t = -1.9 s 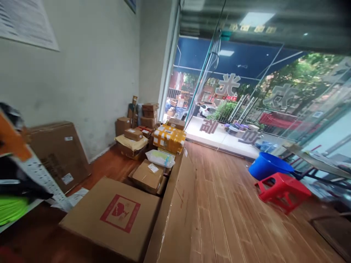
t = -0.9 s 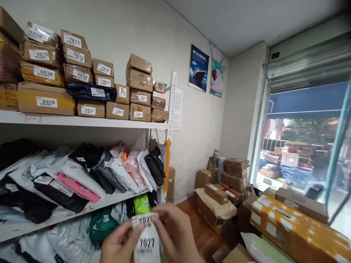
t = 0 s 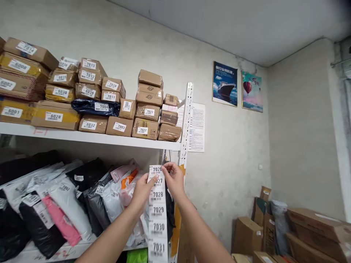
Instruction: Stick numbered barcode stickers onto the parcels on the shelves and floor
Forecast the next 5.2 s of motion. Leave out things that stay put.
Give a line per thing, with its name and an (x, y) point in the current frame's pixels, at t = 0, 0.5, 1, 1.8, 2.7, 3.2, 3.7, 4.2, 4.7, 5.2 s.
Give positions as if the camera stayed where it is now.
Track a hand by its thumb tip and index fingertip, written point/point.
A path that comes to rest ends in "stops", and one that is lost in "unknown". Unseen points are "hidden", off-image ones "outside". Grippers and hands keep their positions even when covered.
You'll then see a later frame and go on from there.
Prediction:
strip of numbered barcode stickers: (158, 213) (161, 194) (148, 182) (152, 175) (158, 167) (157, 168) (158, 171) (161, 166) (148, 161) (142, 161)
barcode sticker 7026: hidden (170, 132) (171, 133) (171, 133) (170, 133) (170, 132) (170, 133) (179, 135) (151, 96) (152, 96)
left hand: (159, 174)/(156, 178) (165, 150)/(162, 155) (154, 142)/(149, 152) (159, 143)/(156, 146) (165, 142)/(163, 142) (166, 142)/(164, 142) (168, 145)/(167, 144) (168, 145)/(168, 143) (150, 149)/(151, 150) (146, 146)/(146, 148)
right hand: (162, 167)/(163, 168) (173, 131)/(175, 129) (158, 141)/(156, 143) (165, 138)/(165, 136) (175, 131)/(174, 132) (175, 131)/(175, 133) (173, 133)/(175, 136) (183, 133)/(185, 135) (152, 95)/(154, 93) (158, 96)/(154, 96)

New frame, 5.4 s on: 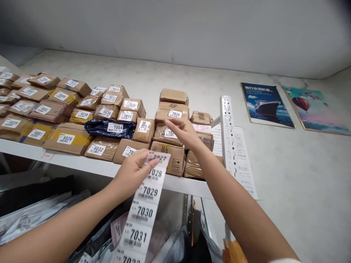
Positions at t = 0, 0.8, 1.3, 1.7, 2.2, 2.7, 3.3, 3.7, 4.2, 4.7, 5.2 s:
strip of numbered barcode stickers: (143, 209) (150, 193) (143, 187) (140, 186) (168, 224) (183, 230) (184, 241) (194, 241) (199, 222) (194, 222) (190, 223)
barcode sticker 7027: hidden (179, 105) (176, 94) stops
barcode sticker 7028: hidden hidden hidden hidden hidden (194, 168) (203, 168) hidden hidden hidden (206, 169)
barcode sticker 7029: hidden hidden hidden hidden hidden hidden hidden hidden (196, 153) (197, 142) (199, 142)
left hand: (159, 159)/(158, 164) (165, 146)/(155, 155) (153, 158)/(143, 167) (149, 154)/(142, 165) (182, 184)/(176, 191) (192, 186)/(180, 199) (188, 181)/(183, 201) (198, 177)/(194, 179) (197, 151)/(195, 158) unknown
right hand: (167, 126)/(163, 127) (182, 104)/(182, 104) (180, 93)/(179, 85) (152, 134)/(150, 127) (184, 180)/(183, 181) (201, 166)/(199, 167) (202, 170)/(202, 168) (198, 177)/(198, 173) (199, 149)/(200, 151) (201, 138)/(200, 139) (200, 141)/(200, 140)

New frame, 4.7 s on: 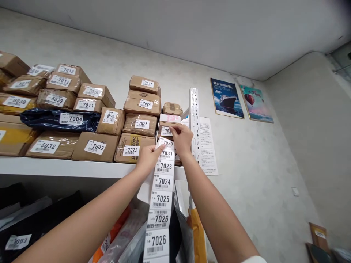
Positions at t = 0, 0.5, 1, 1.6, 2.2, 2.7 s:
strip of numbered barcode stickers: (161, 202) (156, 204) (162, 199) (157, 189) (155, 195) (148, 193)
barcode sticker 7030: hidden hidden hidden (163, 132) (170, 117) (168, 119)
right hand: (171, 127)/(170, 129) (170, 131)/(170, 130) (167, 138)/(170, 138) (167, 126)/(168, 128) (174, 115)/(173, 115) (168, 119)/(167, 121)

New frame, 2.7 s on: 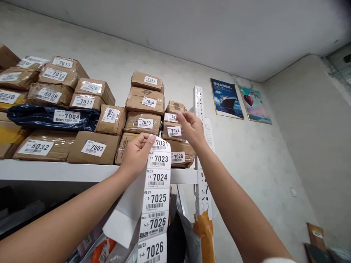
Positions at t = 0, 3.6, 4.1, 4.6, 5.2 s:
strip of numbered barcode stickers: (155, 199) hidden hidden outside hidden
small taped cardboard box: (175, 107) (187, 96) (176, 107) stops
right hand: (175, 117)/(173, 120) (182, 102)/(195, 99) (177, 102)/(188, 102) outside outside

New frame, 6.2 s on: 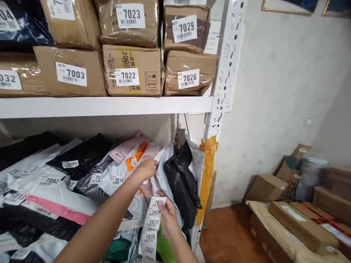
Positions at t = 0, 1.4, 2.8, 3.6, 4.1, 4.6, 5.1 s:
strip of numbered barcode stickers: hidden (143, 204) (147, 221) (163, 208) (163, 203) (167, 205) (171, 217)
black plastic mailer bag: (183, 181) (183, 181) (183, 181) (186, 178) (189, 175) (187, 175) (186, 175)
left hand: (156, 169)/(159, 168) (152, 171)/(154, 172) (159, 173)/(160, 172) (168, 169)/(172, 167) (179, 172)/(179, 168) (180, 167)/(176, 170) (175, 168)/(176, 161)

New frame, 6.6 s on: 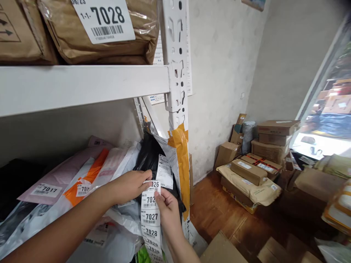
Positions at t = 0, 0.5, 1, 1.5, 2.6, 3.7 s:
strip of numbered barcode stickers: (151, 221) (151, 223) (153, 238) (179, 261) outside outside
left hand: (151, 183)/(146, 186) (150, 180)/(148, 182) (149, 180)/(148, 180) (156, 211)/(155, 189) outside outside
right hand: (154, 191)/(149, 190) (154, 189)/(153, 195) (154, 201)/(154, 207) (178, 240)/(177, 247) outside outside

